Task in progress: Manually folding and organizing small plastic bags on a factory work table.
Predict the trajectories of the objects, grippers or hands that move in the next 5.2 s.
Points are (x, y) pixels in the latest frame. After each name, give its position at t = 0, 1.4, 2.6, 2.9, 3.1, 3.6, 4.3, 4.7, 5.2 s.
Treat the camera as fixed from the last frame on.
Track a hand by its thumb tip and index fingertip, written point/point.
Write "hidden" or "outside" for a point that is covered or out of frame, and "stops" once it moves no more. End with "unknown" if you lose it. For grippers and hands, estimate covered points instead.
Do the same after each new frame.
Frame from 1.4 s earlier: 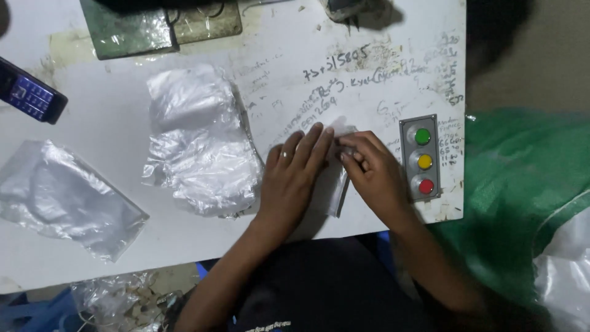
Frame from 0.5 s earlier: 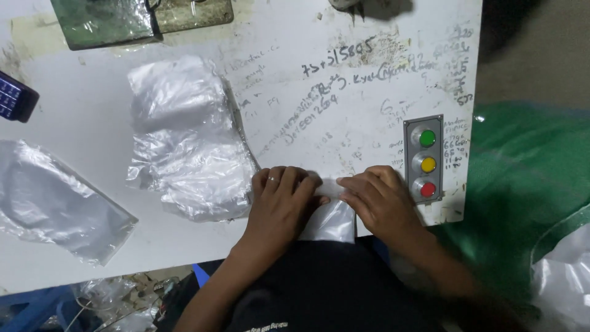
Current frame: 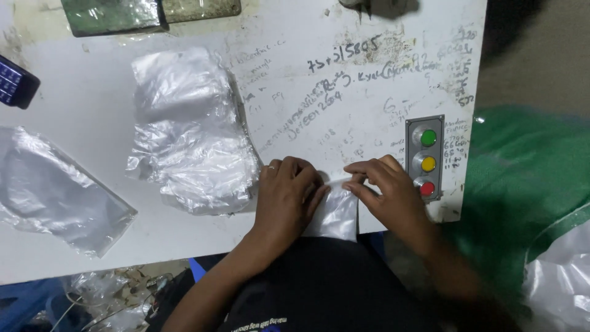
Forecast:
folded packet of plastic bags: (332, 207) (332, 175) hidden hidden hidden hidden hidden hidden hidden
stack of small plastic bags: (194, 132) (194, 132) (194, 132) (209, 140) (223, 132) (297, 247) (284, 255) (284, 252) (277, 248)
small clear plastic scrap: hidden hidden hidden (257, 181) (305, 175) hidden hidden hidden hidden
left hand: (327, 190)/(317, 188) (346, 202)/(334, 203) (225, 199)/(217, 195) (156, 153)/(124, 145) (197, 135)/(144, 122) (251, 298)/(249, 292) (253, 250)/(241, 278) (265, 283)/(255, 266) (264, 275)/(249, 249)
right hand: (348, 187)/(347, 172) (355, 183)/(367, 187) (224, 219)/(209, 200) (268, 209)/(257, 208) (314, 192)/(311, 180) (310, 216)/(315, 209) (300, 273)/(283, 244) (272, 222)/(262, 208) (281, 281)/(260, 239)

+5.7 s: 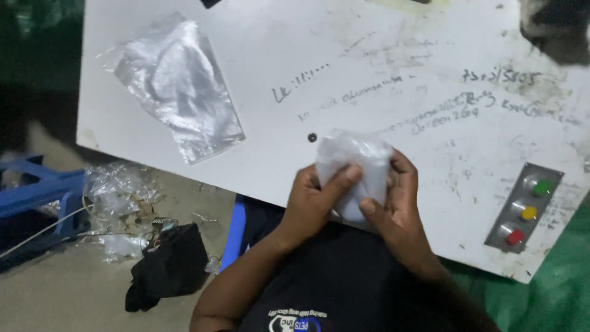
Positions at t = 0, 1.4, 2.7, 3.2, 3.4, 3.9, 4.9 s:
stack of small plastic bags: (355, 173) (380, 174) (395, 125) (422, 132) (413, 136) (396, 131) (391, 140)
clear plastic wrapper bag: hidden (335, 161) (388, 119) (417, 130) (409, 134) (394, 128) (389, 140)
left hand: (360, 175)/(359, 172) (332, 135)/(336, 152) (433, 166)/(436, 156) (402, 157)/(407, 144) (401, 158)/(418, 138) (391, 138)/(391, 106) (385, 176)/(388, 135)
right hand: (359, 203)/(378, 160) (378, 182)/(389, 166) (403, 179)/(393, 175) (465, 144)/(463, 132) (452, 145)/(449, 135) (427, 131)/(423, 119) (420, 137)/(419, 129)

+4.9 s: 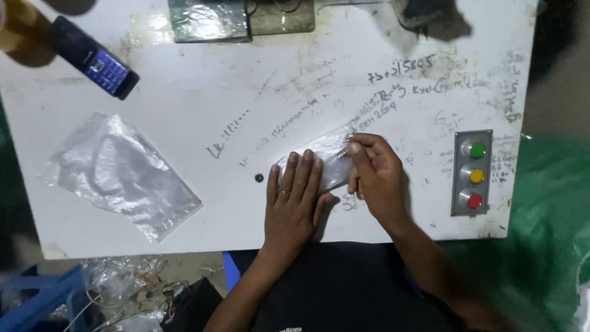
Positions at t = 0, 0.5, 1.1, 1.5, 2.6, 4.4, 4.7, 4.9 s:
stack of small plastic bags: (321, 162) (316, 173) (329, 204) (327, 207) (288, 175) hidden hidden hidden
clear plastic wrapper bag: (321, 161) (316, 173) (329, 204) (327, 207) (288, 175) hidden hidden hidden
left hand: (332, 193)/(318, 158) (318, 168)/(307, 145) (324, 197)/(319, 189) (318, 196)/(314, 190) (300, 195)/(293, 204) (318, 150)/(317, 144) (198, 52)/(202, 43) outside
right hand: (344, 151)/(344, 142) (326, 200)/(335, 166) (338, 195)/(339, 184) (338, 200)/(337, 183) outside/(453, 25) outside (586, 175)/outside (438, 95)/(438, 68)

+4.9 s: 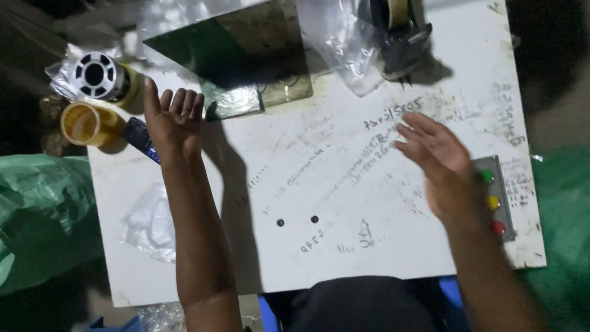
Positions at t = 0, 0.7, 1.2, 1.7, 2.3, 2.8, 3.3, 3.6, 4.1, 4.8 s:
stack of small plastic bags: hidden (353, 32) (419, 158) (367, 281) (370, 277) (360, 249) (374, 217) (376, 221) (321, 257) (351, 251)
stack of small plastic bags: hidden (82, 43) (283, 185) stops
clear plastic wrapper bag: hidden hidden hidden hidden hidden hidden (164, 247) (164, 239) (269, 245) (326, 228)
left hand: (150, 83)/(170, 92) (113, 70)/(104, 73) (270, 176)/(229, 154) (352, 301)/(335, 311) (348, 267)/(324, 246) (341, 256)/(346, 237) (214, 264)/(202, 277) (197, 253)/(192, 259) (295, 242)/(286, 249) (343, 230)/(339, 233)
right hand: (418, 139)/(420, 114) (342, 55)/(388, 43) (401, 193)/(417, 165) (394, 277)/(391, 249) (388, 278)/(384, 260) (362, 262)/(360, 216) (362, 228)/(360, 216) (359, 236)/(368, 214) (326, 262)/(321, 233) (355, 238)/(351, 205)

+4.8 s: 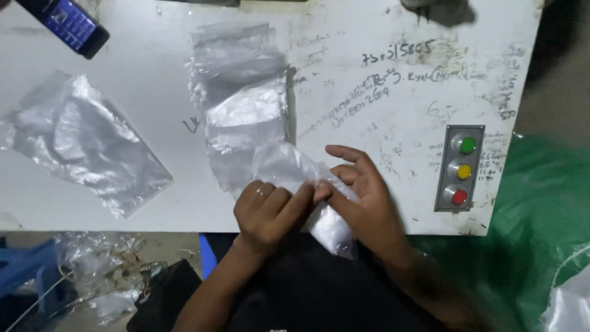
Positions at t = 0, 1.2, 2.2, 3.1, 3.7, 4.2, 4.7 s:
stack of small plastic bags: (318, 205) (352, 161) (326, 190) (328, 197) (321, 142) (322, 139) (378, 194)
clear plastic wrapper bag: (297, 175) (357, 144) (323, 182) (323, 194) (316, 143) (318, 139) (377, 195)
left hand: (314, 181)/(310, 183) (352, 147)/(353, 138) (320, 179)/(314, 170) (319, 178)/(313, 178) (336, 157)/(332, 167) (358, 165)/(348, 169) (364, 178)/(356, 172)
right hand: (326, 191)/(327, 153) (351, 195)/(362, 168) (339, 188)/(340, 176) (333, 178)/(335, 166) outside (434, 74)/(430, 104) (383, 190)/(388, 166)

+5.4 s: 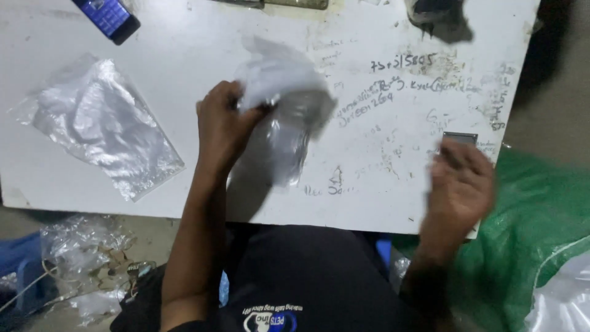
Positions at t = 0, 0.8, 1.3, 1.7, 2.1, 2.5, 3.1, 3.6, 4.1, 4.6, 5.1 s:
stack of small plastic bags: (284, 101) (306, 228) (357, 156) (335, 176) (343, 160) (336, 175) (379, 163) (412, 152) (368, 165) (313, 173) (290, 159)
clear plastic wrapper bag: hidden hidden hidden (100, 142) (97, 131) (185, 146) (272, 136) (297, 139) (297, 140) (306, 146) (302, 148)
left hand: (271, 104)/(252, 112) (295, 245)/(288, 205) (308, 191)/(278, 156) (259, 181)/(266, 177) (129, 162)/(140, 180) (222, 154)/(211, 157) (294, 153)/(275, 149) (310, 146)/(302, 149) (296, 139)/(291, 143) (281, 161)/(285, 158) (297, 166)/(292, 169)
right hand: (440, 174)/(475, 151) (331, 218)/(315, 227) (346, 178)/(350, 168) (322, 192)/(320, 170) (324, 176)/(335, 140) (328, 195)/(333, 170) (367, 172)/(385, 145) (403, 162)/(434, 132) (367, 176)/(381, 151) (320, 188)/(323, 162) (310, 203)/(296, 170)

